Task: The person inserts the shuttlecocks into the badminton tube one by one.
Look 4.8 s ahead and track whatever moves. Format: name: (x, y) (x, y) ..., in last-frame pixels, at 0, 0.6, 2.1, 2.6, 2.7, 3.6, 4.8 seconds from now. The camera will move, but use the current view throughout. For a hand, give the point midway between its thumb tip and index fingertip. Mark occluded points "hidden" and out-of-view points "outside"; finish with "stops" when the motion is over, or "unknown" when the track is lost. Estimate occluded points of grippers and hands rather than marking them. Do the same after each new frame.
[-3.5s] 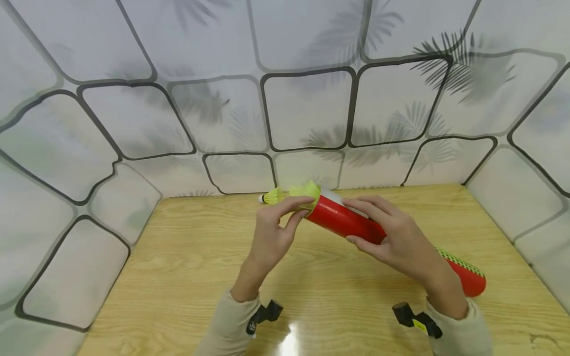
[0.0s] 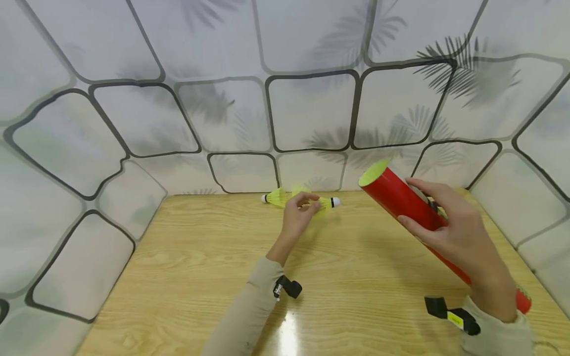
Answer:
red badminton tube: (440, 235) (426, 236) (397, 238) stops
yellow shuttlecock: (325, 204) (308, 195) (288, 190) (297, 195) (300, 196) (312, 196) hidden
left hand: (319, 201) (296, 192) (277, 192) (287, 196) (290, 197) (313, 207) (319, 210)
right hand: (405, 202) (388, 207) (356, 216) (353, 218) (351, 218) stops

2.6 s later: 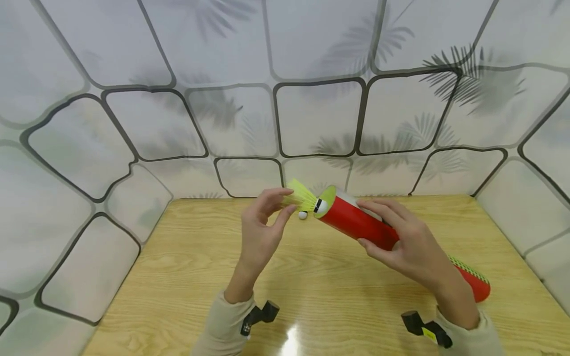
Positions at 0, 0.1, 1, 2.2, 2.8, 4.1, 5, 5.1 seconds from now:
red badminton tube: (403, 244) (403, 244) (401, 244) (402, 246) (418, 242) (435, 236) (432, 237) (431, 237)
yellow shuttlecock: (305, 199) (308, 200) (320, 200) hidden hidden hidden hidden hidden
yellow shuttlecock: (303, 213) (303, 213) (303, 213) (303, 213) (303, 213) (306, 204) stops
left hand: (295, 200) (298, 201) (320, 212) (327, 215) (303, 199) (306, 203) (301, 201) (300, 200)
right hand: (359, 223) (358, 223) (356, 225) (356, 227) (379, 217) (404, 211) (398, 214) (397, 215)

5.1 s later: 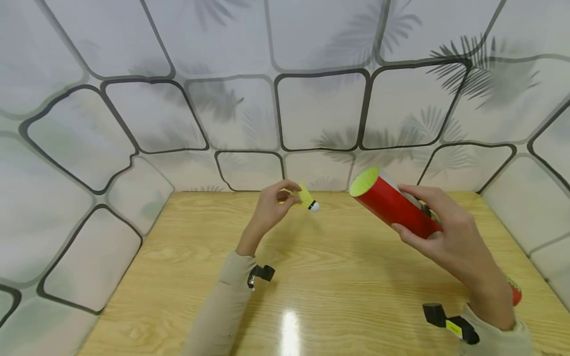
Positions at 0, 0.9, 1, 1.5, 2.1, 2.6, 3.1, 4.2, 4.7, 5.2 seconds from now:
red badminton tube: (434, 235) (419, 238) (416, 238) (408, 239) (403, 242) (405, 242) (407, 242) (418, 240) (427, 239) (426, 238)
yellow shuttlecock: (306, 199) (297, 188) (298, 188) (308, 192) (320, 196) (323, 196) (325, 196) hidden hidden hidden
left hand: (301, 195) (285, 190) (286, 192) (296, 196) (315, 207) (322, 211) (325, 213) (300, 197) (288, 197) (283, 200)
right hand: (399, 212) (382, 215) (379, 216) (367, 220) (360, 222) (360, 221) (359, 222) (377, 216) (388, 213) (388, 212)

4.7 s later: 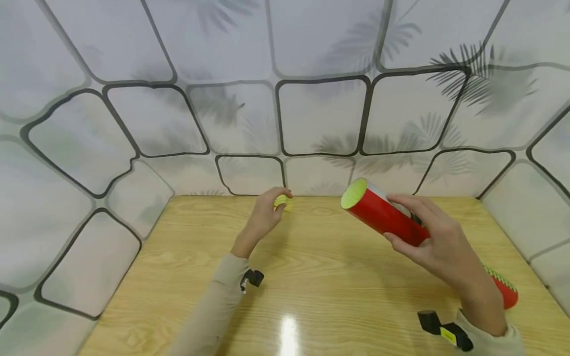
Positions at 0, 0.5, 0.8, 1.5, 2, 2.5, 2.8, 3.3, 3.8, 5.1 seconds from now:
red badminton tube: (427, 244) (427, 244) (427, 244) (425, 246) (423, 246) (420, 246) (417, 246) (408, 248) (405, 247) (400, 247)
yellow shuttlecock: (283, 203) (283, 203) (283, 205) (279, 197) (271, 196) (255, 199) hidden hidden hidden (296, 201)
left hand: (288, 201) (283, 204) (281, 205) (276, 199) (272, 193) (271, 189) (278, 195) (288, 200) (302, 207) (320, 218)
right hand: (388, 218) (389, 218) (389, 218) (385, 219) (381, 219) (378, 220) (375, 222) (366, 226) (361, 227) (353, 230)

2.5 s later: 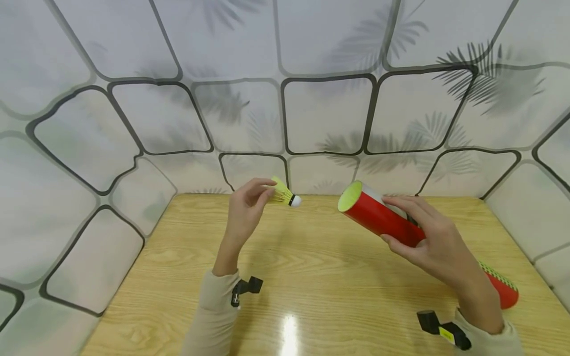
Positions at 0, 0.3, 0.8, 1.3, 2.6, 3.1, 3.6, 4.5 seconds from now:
red badminton tube: (427, 245) (423, 246) (415, 247) (411, 247) (406, 246) (406, 246) (403, 253) (382, 273)
yellow shuttlecock: (284, 194) (292, 195) (306, 197) (319, 202) (326, 202) (328, 201) hidden hidden
left hand: (276, 188) (283, 193) (294, 199) (307, 206) (325, 217) (325, 217) (317, 215) (247, 196)
right hand: (384, 220) (380, 221) (371, 226) (366, 226) (358, 229) (358, 228) (350, 230) (315, 250)

